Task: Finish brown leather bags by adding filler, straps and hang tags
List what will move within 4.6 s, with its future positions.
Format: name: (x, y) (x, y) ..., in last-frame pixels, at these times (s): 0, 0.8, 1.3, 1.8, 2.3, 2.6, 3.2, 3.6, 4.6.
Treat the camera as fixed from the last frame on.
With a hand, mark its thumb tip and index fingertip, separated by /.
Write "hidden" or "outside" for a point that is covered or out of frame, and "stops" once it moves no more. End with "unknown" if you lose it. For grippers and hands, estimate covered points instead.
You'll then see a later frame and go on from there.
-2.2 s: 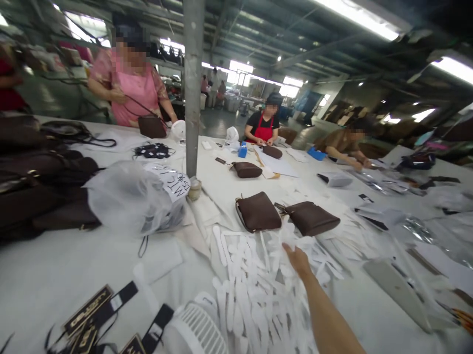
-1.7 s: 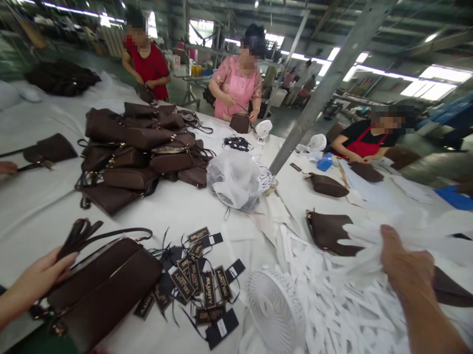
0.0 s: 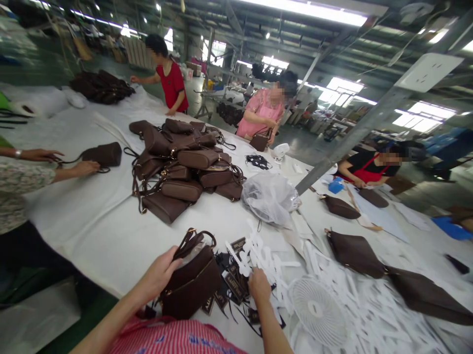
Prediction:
brown leather bag: (190, 282) (188, 277) (191, 278) (182, 280) (191, 286) (193, 283) (191, 284) (195, 281) (198, 272)
single white paper strip: hidden (232, 253) (198, 250) (201, 245) (204, 269) (207, 263) (207, 269) (212, 264) (208, 248)
left hand: (183, 257)/(184, 255) (198, 245)/(200, 246) (202, 257)/(211, 244) (205, 249)/(211, 243) (205, 251)/(202, 262) (204, 254)/(206, 263) (205, 261)/(214, 261) (205, 266)/(214, 267) (209, 258)/(206, 259)
right hand: (252, 274)/(250, 273) (233, 263)/(229, 268) (199, 262)/(199, 259) (205, 245)/(203, 257) (195, 274)/(195, 268) (204, 269)/(199, 266) (207, 259)/(205, 273) (217, 252)/(210, 254) (216, 231)/(212, 234)

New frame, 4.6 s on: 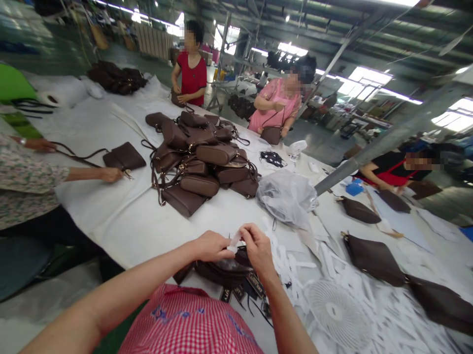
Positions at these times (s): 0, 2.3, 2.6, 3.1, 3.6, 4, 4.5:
brown leather bag: (224, 267) (220, 258) (222, 258) (238, 266) (233, 267) (235, 266) (231, 265)
left hand: (235, 255)/(231, 255) (224, 278)/(219, 283) (224, 276)/(221, 279) (234, 280)/(230, 269) (235, 263)/(240, 264) (228, 258)/(235, 260) (212, 247)/(223, 248)

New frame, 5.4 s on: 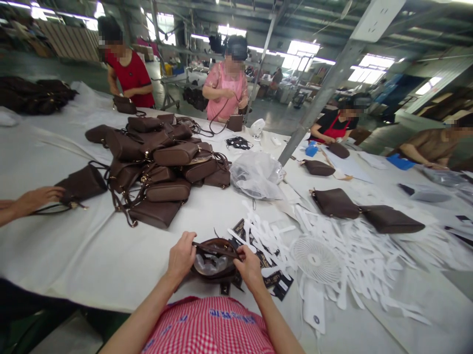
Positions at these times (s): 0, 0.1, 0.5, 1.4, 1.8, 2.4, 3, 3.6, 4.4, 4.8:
brown leather bag: (216, 261) (216, 261) (220, 261) (214, 261) (215, 263) (212, 264) (214, 268) (217, 271) (226, 274) (230, 275)
left hand: (190, 245)/(197, 239) (192, 246)/(200, 239) (230, 273)/(236, 271) (230, 266)/(234, 258) (231, 271)/(229, 271) (218, 260)/(217, 262) (223, 265)/(227, 264) (226, 267)/(225, 271) (222, 262)/(223, 261) (225, 269)/(221, 269)
right hand: (237, 260)/(236, 255) (235, 260)/(236, 257) (239, 266)/(235, 258) (240, 266)/(233, 246) (232, 273)/(229, 260) (226, 270)/(223, 264) (227, 272)/(227, 265) (234, 278)/(232, 279) (239, 276)/(241, 278) (245, 276)/(248, 277)

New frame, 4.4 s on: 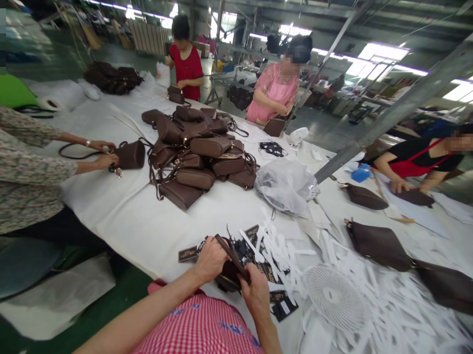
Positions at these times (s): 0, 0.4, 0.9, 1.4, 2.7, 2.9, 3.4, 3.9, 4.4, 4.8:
brown leather bag: (230, 267) (234, 270) (237, 272) (229, 268) (232, 268) (235, 269) (234, 270) (236, 267) (238, 267) (240, 271)
left hand: (229, 254)/(230, 254) (230, 263)/(226, 261) (226, 255)/(222, 259) (213, 257)/(217, 255) (212, 270)/(216, 260) (214, 270)/(223, 260) (216, 271)/(225, 262) (220, 263)/(230, 262) (220, 264)/(230, 261) (224, 264)/(230, 261)
right hand: (241, 275)/(243, 277) (248, 277)/(251, 279) (259, 277)/(260, 277) (213, 266)/(217, 254) (225, 272)/(218, 267) (225, 274)/(217, 264) (226, 276)/(217, 270) (230, 272)/(224, 266) (233, 268)/(233, 267) (236, 264)/(232, 270)

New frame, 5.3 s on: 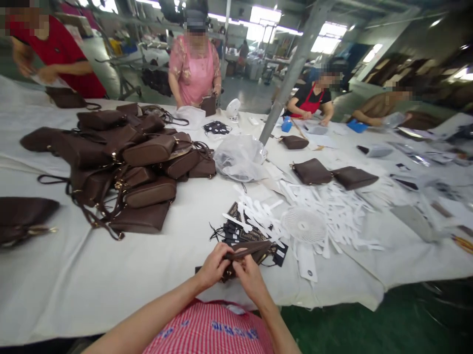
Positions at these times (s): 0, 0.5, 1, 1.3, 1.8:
right hand: (234, 260)/(234, 257) (242, 264)/(236, 264) (252, 262)/(251, 250) (248, 258)/(245, 256) (248, 261)/(248, 261)

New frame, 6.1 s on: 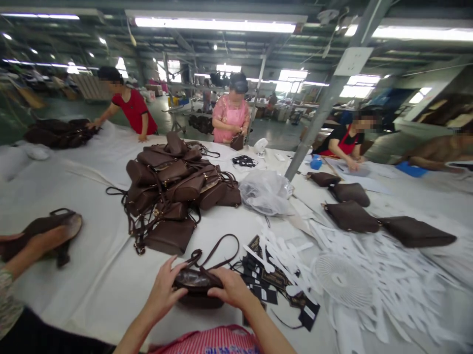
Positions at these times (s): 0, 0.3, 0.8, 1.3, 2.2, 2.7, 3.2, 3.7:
brown leather bag: (198, 286) (205, 286) (212, 282) (214, 283) (214, 283) (214, 283) (216, 292) (204, 296)
black hang tag: hidden hidden hidden (276, 278) (267, 286) hidden hidden hidden
left hand: (185, 285)/(186, 268) (192, 282)/(190, 268) (187, 292)/(187, 272) (180, 317)/(179, 300) (226, 308)/(232, 323) (183, 307)/(187, 318) (181, 285)/(184, 298) (183, 282)/(179, 289)
right hand: (210, 293)/(208, 275) (238, 259)/(239, 262) (250, 266)/(245, 272) (278, 285)/(273, 276) (266, 296)/(269, 296) unknown

